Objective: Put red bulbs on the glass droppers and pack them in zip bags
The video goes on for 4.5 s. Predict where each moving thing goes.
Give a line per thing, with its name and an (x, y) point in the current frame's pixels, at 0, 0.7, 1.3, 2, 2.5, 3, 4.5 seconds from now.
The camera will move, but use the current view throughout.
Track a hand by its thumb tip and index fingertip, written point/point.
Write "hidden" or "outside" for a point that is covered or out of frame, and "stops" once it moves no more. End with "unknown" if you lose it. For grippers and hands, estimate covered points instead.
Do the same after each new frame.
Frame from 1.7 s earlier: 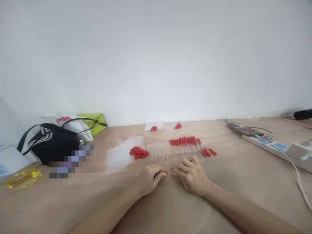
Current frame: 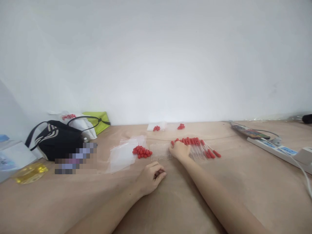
red rubber bulb: hidden (132, 143) (166, 174) (166, 167) (166, 173) (167, 178) hidden
glass dropper tube: hidden (194, 159) (191, 158) (177, 168) (175, 172) (175, 177) hidden
left hand: (164, 172)/(165, 174) (139, 146)/(135, 150) (163, 172)/(161, 173) (167, 171)/(170, 168) (169, 174)/(171, 177) (170, 179)/(171, 182) (166, 175)/(168, 174)
right hand: (172, 147)/(174, 150) (193, 159)/(197, 165) (196, 163)/(193, 162) (183, 173)/(179, 173) (181, 174)/(175, 175) (181, 176)/(178, 181) (191, 144)/(192, 146)

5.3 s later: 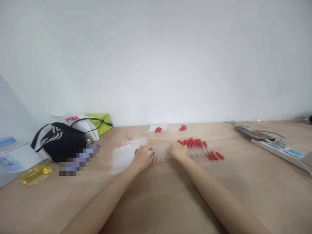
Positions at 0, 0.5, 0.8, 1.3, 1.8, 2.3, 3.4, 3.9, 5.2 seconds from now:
red rubber bulb: hidden (169, 171) (166, 170) (167, 172) (168, 178) (167, 180) (199, 142) hidden hidden
glass dropper tube: hidden (187, 157) (181, 168) (176, 172) (177, 178) (176, 180) hidden hidden hidden
pile of red bulbs: (142, 153) (142, 153) (142, 153) (142, 153) (142, 153) (142, 153) (142, 153) (142, 153) (154, 152)
stack of clear zip bags: (127, 155) (127, 155) (127, 155) (127, 155) (127, 155) (127, 155) (127, 155) (127, 155) (138, 150)
left hand: (153, 154)/(155, 156) (168, 175)/(169, 176) (168, 173)/(167, 169) (170, 174)/(172, 174) (171, 179)/(173, 182) (172, 182)/(173, 184) (167, 179)/(169, 178) (168, 179)/(170, 178) unknown

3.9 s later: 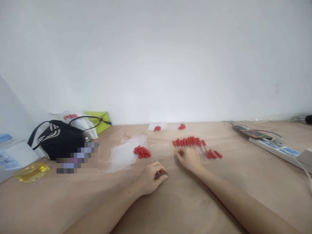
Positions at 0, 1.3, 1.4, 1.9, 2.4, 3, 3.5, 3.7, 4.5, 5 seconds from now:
red rubber bulb: hidden (163, 148) (163, 148) (163, 148) (166, 150) (166, 166) (167, 171) (168, 172) (177, 149) (183, 141)
glass dropper tube: hidden (186, 154) (187, 154) (184, 156) (185, 157) (177, 166) (175, 171) (175, 172) (184, 156) hidden
pile of red bulbs: (142, 152) (153, 150) stops
stack of clear zip bags: (126, 154) (137, 148) stops
right hand: (179, 152)/(179, 155) (190, 160)/(186, 157) (189, 160)/(186, 156) (188, 161)/(186, 163) (187, 160)/(187, 163) (183, 168)/(179, 170) (182, 171)/(176, 173) (182, 172)/(178, 176) (184, 162)/(181, 164) (184, 144)/(186, 145)

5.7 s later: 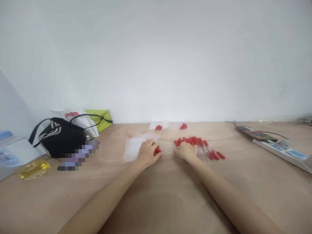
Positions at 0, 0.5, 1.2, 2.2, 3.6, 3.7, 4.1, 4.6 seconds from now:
red rubber bulb: hidden (160, 155) (167, 167) (168, 169) (181, 149) (190, 143) (188, 140) hidden
glass dropper tube: hidden (186, 148) (181, 166) (177, 171) (188, 157) (194, 149) hidden hidden
left hand: (161, 153)/(158, 151) (160, 158)/(161, 158) (169, 168)/(170, 169) (170, 171)/(173, 171) (166, 171)/(166, 165) (166, 173)/(166, 173) (166, 173)/(167, 174) (160, 162)/(159, 164)
right hand: (177, 149)/(180, 152) (187, 151)/(187, 155) (187, 171)/(184, 173) (185, 174)/(180, 176) (189, 160)/(187, 162) (193, 150)/(191, 150) (190, 145)/(191, 145) (176, 150)/(177, 153)

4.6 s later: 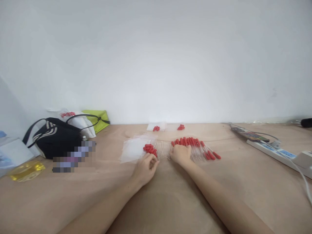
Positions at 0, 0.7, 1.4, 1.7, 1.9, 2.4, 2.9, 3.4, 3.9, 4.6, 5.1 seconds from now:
red rubber bulb: hidden (156, 157) (166, 168) (168, 168) (168, 168) (167, 175) (167, 180) (166, 174) (188, 138) hidden hidden
glass dropper tube: hidden (198, 161) (179, 167) (177, 168) (177, 170) (176, 176) (176, 179) (173, 175) (192, 145) hidden hidden
left hand: (157, 162)/(156, 164) (153, 160)/(153, 162) (167, 169)/(167, 171) (168, 170)/(168, 172) (169, 171)/(170, 173) (170, 175)/(172, 179) (171, 181)/(172, 184) (168, 177)/(171, 175) (163, 174)/(165, 172) (154, 152)/(154, 153) (157, 155)/(156, 155)
right hand: (174, 150)/(175, 154) (197, 163)/(197, 166) (187, 171)/(183, 173) (185, 174)/(181, 175) (185, 176)/(180, 176) (183, 178)/(179, 180) (183, 179)/(181, 183) (179, 179)/(177, 182) (192, 145)/(190, 146) (174, 150)/(175, 154) (170, 148)/(171, 150)

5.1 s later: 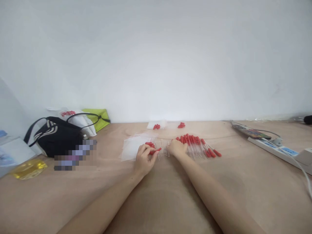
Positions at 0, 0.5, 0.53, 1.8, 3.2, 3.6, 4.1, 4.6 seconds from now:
red rubber bulb: (156, 150) (165, 167) (164, 167) (167, 174) hidden hidden hidden hidden
glass dropper tube: (168, 150) (192, 156) (192, 156) (176, 174) hidden hidden hidden hidden
red rubber bulb: hidden hidden hidden hidden hidden hidden (151, 153) (159, 161)
glass dropper tube: hidden hidden hidden hidden hidden hidden (158, 152) (169, 168)
left hand: (157, 153)/(157, 153) (167, 171)/(168, 167) (167, 170)/(168, 168) (171, 175)/(171, 180) (161, 167)/(157, 169) (155, 155)/(153, 156) (153, 153)/(152, 156) (154, 163)/(155, 163)
right hand: (170, 146)/(171, 148) (196, 161)/(193, 160) (197, 161)/(193, 159) (183, 175)/(178, 178) (177, 145)/(179, 146) (171, 145)/(172, 149) (157, 156)/(160, 160) (178, 169)/(180, 173)

